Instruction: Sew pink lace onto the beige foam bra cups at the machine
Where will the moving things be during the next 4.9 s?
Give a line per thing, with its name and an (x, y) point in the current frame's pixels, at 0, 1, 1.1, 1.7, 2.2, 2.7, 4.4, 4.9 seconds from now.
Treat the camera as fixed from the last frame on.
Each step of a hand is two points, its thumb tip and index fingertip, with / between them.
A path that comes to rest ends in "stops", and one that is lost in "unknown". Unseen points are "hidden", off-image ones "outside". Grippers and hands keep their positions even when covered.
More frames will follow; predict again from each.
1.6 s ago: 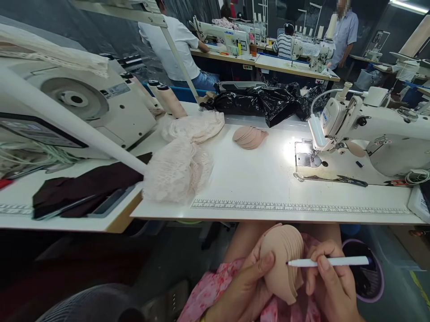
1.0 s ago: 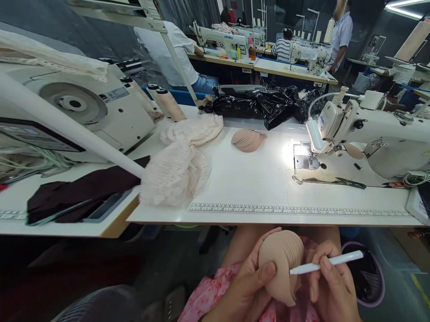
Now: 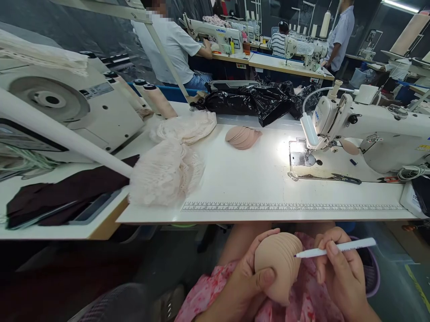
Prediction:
stack of beige foam bra cups: (278, 265) (275, 260) (275, 260) (273, 255) (275, 255) (277, 256) (269, 253) (266, 254)
white marking pen: (335, 249) (328, 270) (327, 273) (313, 270) (318, 267) (317, 286) (312, 278) (314, 281)
left hand: (272, 274)/(279, 231) (268, 262)/(274, 219) (268, 259)/(272, 218) (263, 246)/(276, 218) (259, 244)/(281, 239) (257, 242)/(276, 236) (247, 238)/(276, 237) (247, 246)/(269, 242)

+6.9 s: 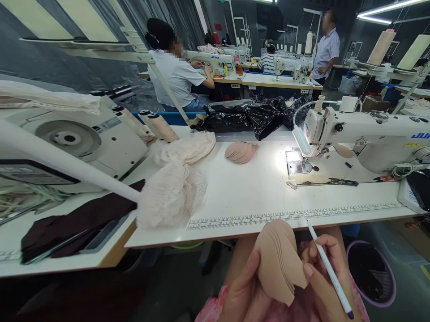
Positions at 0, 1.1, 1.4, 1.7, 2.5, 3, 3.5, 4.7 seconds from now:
white marking pen: (330, 269) (338, 269) (341, 268) (336, 240) (342, 258) (332, 257) (334, 230) (347, 244)
left hand: (261, 249)/(279, 236) (258, 247)/(267, 222) (258, 251)/(259, 225) (260, 255)/(263, 226) (265, 254)/(262, 224) (271, 259)/(265, 226) (274, 257)/(264, 226) (274, 252)/(264, 227)

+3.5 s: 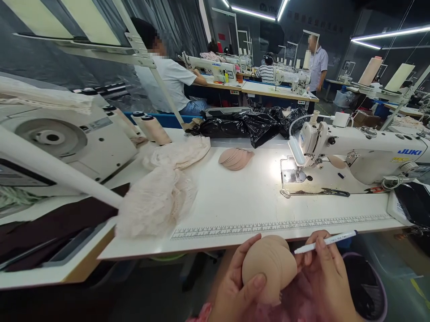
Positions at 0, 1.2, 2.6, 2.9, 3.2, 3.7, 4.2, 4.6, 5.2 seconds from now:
stack of beige foam bra cups: (269, 267) (273, 267) (283, 245) (267, 254) (261, 260) (261, 267) stops
white marking pen: (326, 242) (338, 257) (327, 259) (297, 271) (317, 278) (320, 246) (320, 252) (321, 253) (319, 258)
left hand: (264, 272)/(255, 238) (264, 267)/(255, 239) (264, 268)/(248, 216) (247, 250)/(278, 240) (246, 266)/(259, 236) (244, 276)/(260, 243) (250, 277)/(266, 247) (252, 278)/(267, 248) (250, 277)/(267, 245)
right hand: (318, 237)/(310, 254) (306, 246)/(315, 233) (287, 257)/(303, 235) (275, 283)/(293, 256) (303, 270)/(301, 250) (308, 239)/(299, 254) (308, 244)/(302, 260) (306, 247)/(300, 263) (303, 253)/(299, 267)

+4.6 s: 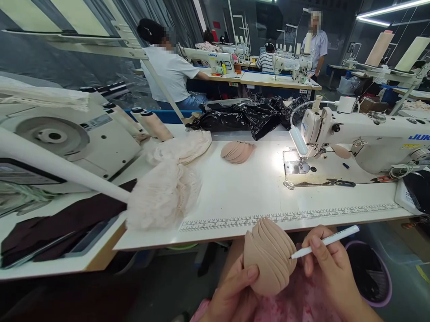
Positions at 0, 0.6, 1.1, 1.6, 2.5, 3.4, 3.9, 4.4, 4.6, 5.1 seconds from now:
white marking pen: (325, 242) (323, 247) (326, 248) (326, 244) (327, 243) (328, 242) (316, 238) (315, 246) (319, 244) (312, 249)
left hand: (257, 266)/(272, 238) (255, 265)/(271, 234) (256, 262)/(271, 233) (260, 266)/(274, 236) (263, 271)/(276, 240) (259, 264)/(262, 234) (261, 265)/(272, 240) (261, 261)/(272, 239) (261, 261)/(271, 238) (265, 261)/(273, 239)
right hand: (310, 236)/(305, 252) (307, 242)/(303, 256) (310, 243)/(304, 254) (310, 241)/(304, 255) (309, 243)/(301, 251) (313, 233)/(304, 250) (308, 230)/(304, 251) (302, 241)/(298, 262) (306, 239)/(301, 258) (302, 244)/(297, 262)

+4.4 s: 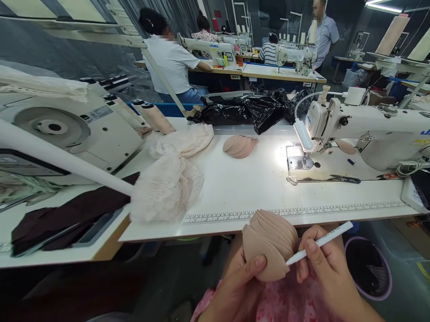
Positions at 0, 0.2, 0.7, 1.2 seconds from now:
white marking pen: (319, 243) (323, 241) (316, 246) (341, 225)
right hand: (306, 238)/(302, 258) (310, 236)/(304, 254) (306, 240)/(300, 258) (337, 218)/(326, 227)

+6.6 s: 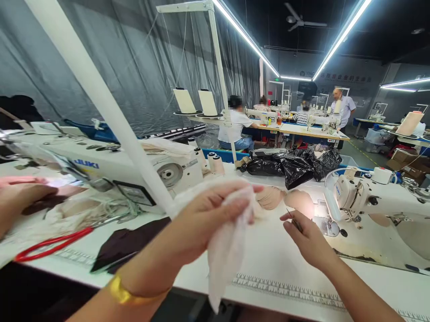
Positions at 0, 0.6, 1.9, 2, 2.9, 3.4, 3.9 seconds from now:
bundle of pale pink lace: (225, 228) (280, 288) (248, 226) stops
single pale pink lace piece: hidden hidden (315, 288) (310, 288) (302, 269) (308, 291) (301, 229)
single beige foam bra cup: hidden hidden hidden hidden (300, 234) (310, 271) (307, 237)
left hand: (255, 199)/(260, 195) (315, 279)/(325, 262) (325, 262)/(307, 258) (318, 253)/(306, 248) (298, 222)/(295, 223) (317, 299)/(334, 271) (300, 245)/(298, 249)
right hand: (285, 223)/(279, 221) (318, 261)/(316, 262) (337, 258)/(335, 268) (338, 252)/(335, 263) (333, 238)/(325, 248) (329, 286)/(321, 285) (323, 247)/(315, 252)

